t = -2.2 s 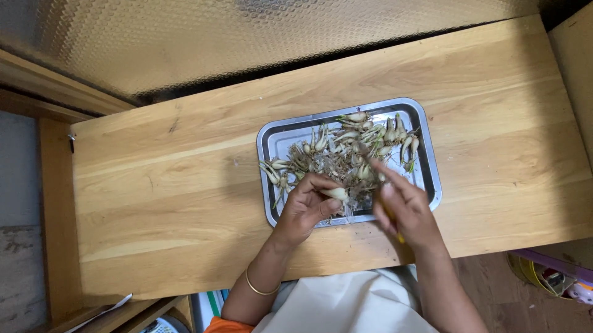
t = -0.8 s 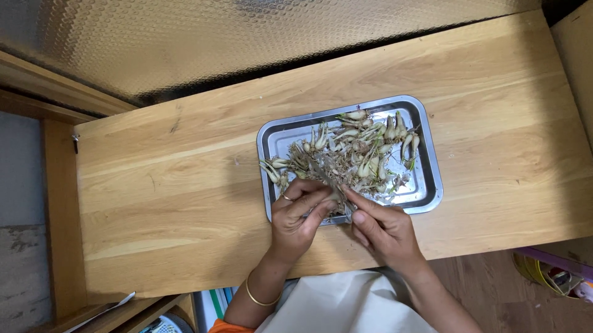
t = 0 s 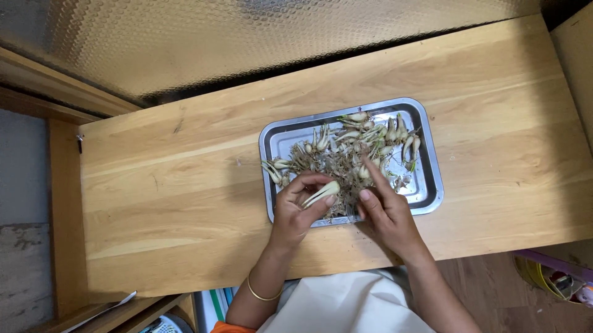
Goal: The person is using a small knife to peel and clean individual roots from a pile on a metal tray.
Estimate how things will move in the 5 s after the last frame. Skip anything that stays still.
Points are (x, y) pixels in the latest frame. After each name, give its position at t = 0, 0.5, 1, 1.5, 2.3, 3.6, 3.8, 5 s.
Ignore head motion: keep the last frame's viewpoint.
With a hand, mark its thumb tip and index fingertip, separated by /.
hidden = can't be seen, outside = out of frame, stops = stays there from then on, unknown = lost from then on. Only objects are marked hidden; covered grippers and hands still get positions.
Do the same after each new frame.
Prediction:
small yellow-handled knife: (361, 192) (371, 187) (367, 197) (364, 196) (380, 188) (365, 200) (347, 205) (348, 208)
small white root bulb: (322, 193) (317, 186) (322, 187) (321, 195) (328, 207) (327, 203) stops
left hand: (336, 198)/(331, 179) (326, 190)/(324, 179) (324, 197)/(325, 172) (322, 206)/(323, 189) (327, 214)/(330, 202) (329, 213)/(330, 200) (330, 211)/(323, 199) (328, 205)/(322, 198)
right hand: (366, 188)/(362, 157) (374, 184)/(374, 170) (369, 205)/(363, 175) (365, 204)/(353, 172) (388, 197)/(374, 170) (369, 208)/(359, 197) (355, 218)/(344, 186) (356, 220)/(353, 173)

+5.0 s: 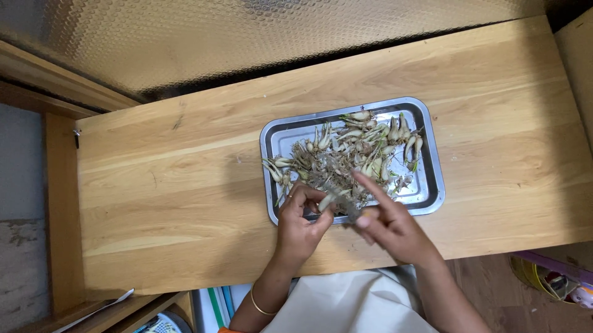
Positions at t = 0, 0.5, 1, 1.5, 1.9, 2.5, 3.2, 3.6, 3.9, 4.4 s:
small yellow-handled knife: (351, 208) (343, 214) (343, 208) (355, 213) (354, 217) (359, 210) (349, 215) (365, 199) (366, 197) (359, 200)
small white root bulb: (329, 199) (338, 200) (335, 199) (343, 204) (346, 207) (338, 211) (332, 212) (333, 210) (332, 208) (330, 206)
left hand: (330, 204)/(324, 198) (332, 208)/(328, 203) (333, 203)/(328, 204) (343, 212)/(347, 207) (343, 219)/(348, 214) (340, 220)/(335, 207) (323, 212)/(334, 200) (321, 213)/(335, 200) (320, 210)/(334, 202) (330, 217)/(335, 197)
right hand: (360, 220)/(357, 173) (354, 227)/(349, 180) (351, 223)/(349, 178) (364, 223)/(351, 188) (367, 227)/(351, 194) (364, 219)/(350, 191) (360, 228)/(352, 183) (376, 217)/(367, 183) (368, 217)/(362, 183) (365, 215)/(356, 184)

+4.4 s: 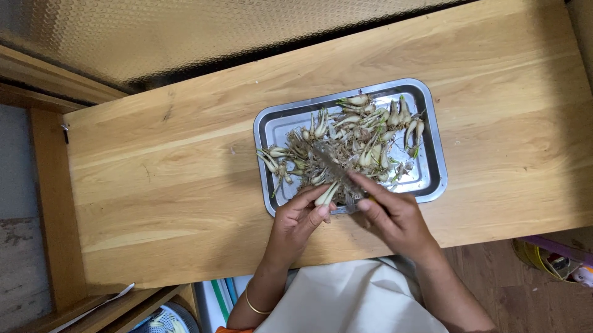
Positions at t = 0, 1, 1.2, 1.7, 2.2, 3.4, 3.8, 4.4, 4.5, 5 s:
small yellow-handled knife: (356, 190) (357, 194) (343, 202) (358, 198) (365, 228) (365, 254) (367, 250) (326, 235) stops
small white root bulb: (326, 196) (321, 194) (323, 193) (332, 198) (318, 228) (329, 234) (320, 240) outside hidden hidden
left hand: (326, 209)/(331, 187) (326, 201)/(323, 183) (327, 201)/(324, 186) (323, 202)/(335, 186) (316, 237)/(311, 226) (326, 239)/(322, 234) (321, 242)/(317, 235) outside outside outside
right hand: (362, 205)/(352, 173) (361, 206)/(367, 156) (347, 217)/(351, 165) (366, 212)/(355, 177) (373, 238)/(359, 220) (392, 286)/(359, 246) (386, 280)/(366, 245) (344, 246)/(344, 235) (342, 247)/(342, 237) (344, 246)/(348, 241)

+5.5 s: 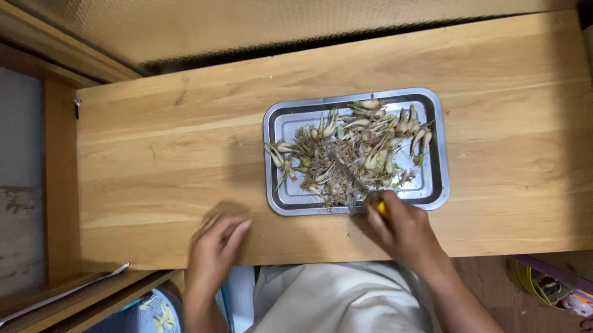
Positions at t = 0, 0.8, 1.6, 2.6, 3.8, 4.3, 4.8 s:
small yellow-handled knife: (372, 198) (439, 182) (384, 184) (352, 200) (353, 194) (361, 200) (347, 204)
small white root bulb: hidden hidden (365, 177) (347, 176) (347, 178) (351, 176) (345, 179)
left hand: (247, 225)/(247, 227) (337, 127)/(344, 132) (370, 184)/(372, 169) (335, 191)/(343, 199) (334, 194)/(338, 199) (335, 193)/(342, 183) (331, 196)/(337, 190)
right hand: (369, 213)/(373, 205) (421, 193)/(417, 184) (395, 197)/(394, 160) (359, 206)/(368, 165) (354, 203)/(356, 160) (364, 208)/(380, 157) (351, 213)/(362, 163)

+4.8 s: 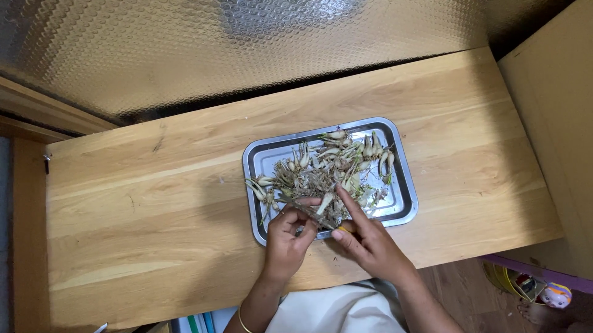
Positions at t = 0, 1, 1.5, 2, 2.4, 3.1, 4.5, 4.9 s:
small yellow-handled knife: (330, 225) (346, 219) (342, 219) (364, 192) (354, 196) (353, 211) (340, 220) (341, 209)
small white root bulb: (325, 203) (325, 220) (322, 220) (322, 214) (318, 212) (323, 209) stops
left hand: (314, 220)/(319, 213) (316, 229)/(318, 235) (311, 230)/(314, 233) (310, 230)/(311, 235) (310, 228)/(310, 232) (315, 227)/(315, 226) stops
right hand: (335, 233)/(338, 185) (351, 228)/(337, 202) (348, 231)/(342, 195) (370, 208)/(367, 182) (356, 214)/(353, 191) (356, 220)/(352, 185) (344, 227)/(340, 190) (349, 222)/(339, 188)

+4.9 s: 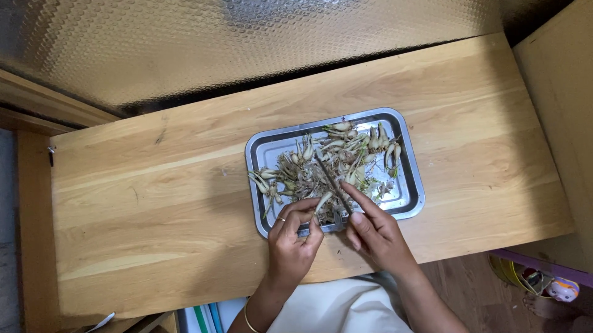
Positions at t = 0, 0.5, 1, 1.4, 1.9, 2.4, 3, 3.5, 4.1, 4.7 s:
small yellow-handled knife: (345, 203) (354, 214) (375, 171) (343, 207) (373, 190) (364, 201) (335, 222) (352, 215) (355, 211) (347, 215)
small white root bulb: (322, 202) (324, 205) (325, 207) (324, 208) (320, 204) (323, 205) (323, 206) (325, 213) stops
left hand: (314, 217)/(313, 220) (314, 221)/(314, 225) (315, 226)/(317, 228) (318, 219)/(317, 225) (311, 219)/(311, 225) (312, 217)/(314, 225) (310, 220)/(318, 203) (313, 224)/(314, 233) (316, 221)/(315, 228) (323, 227)/(326, 227)
right hand: (353, 217)/(343, 182) (358, 222)/(347, 187) (376, 189)/(378, 165) (350, 217)/(341, 190) (373, 196)/(368, 167) (364, 211)/(357, 178) (341, 235)/(337, 193) (356, 226)/(342, 202) (361, 224)/(356, 186) (354, 231)/(348, 195)

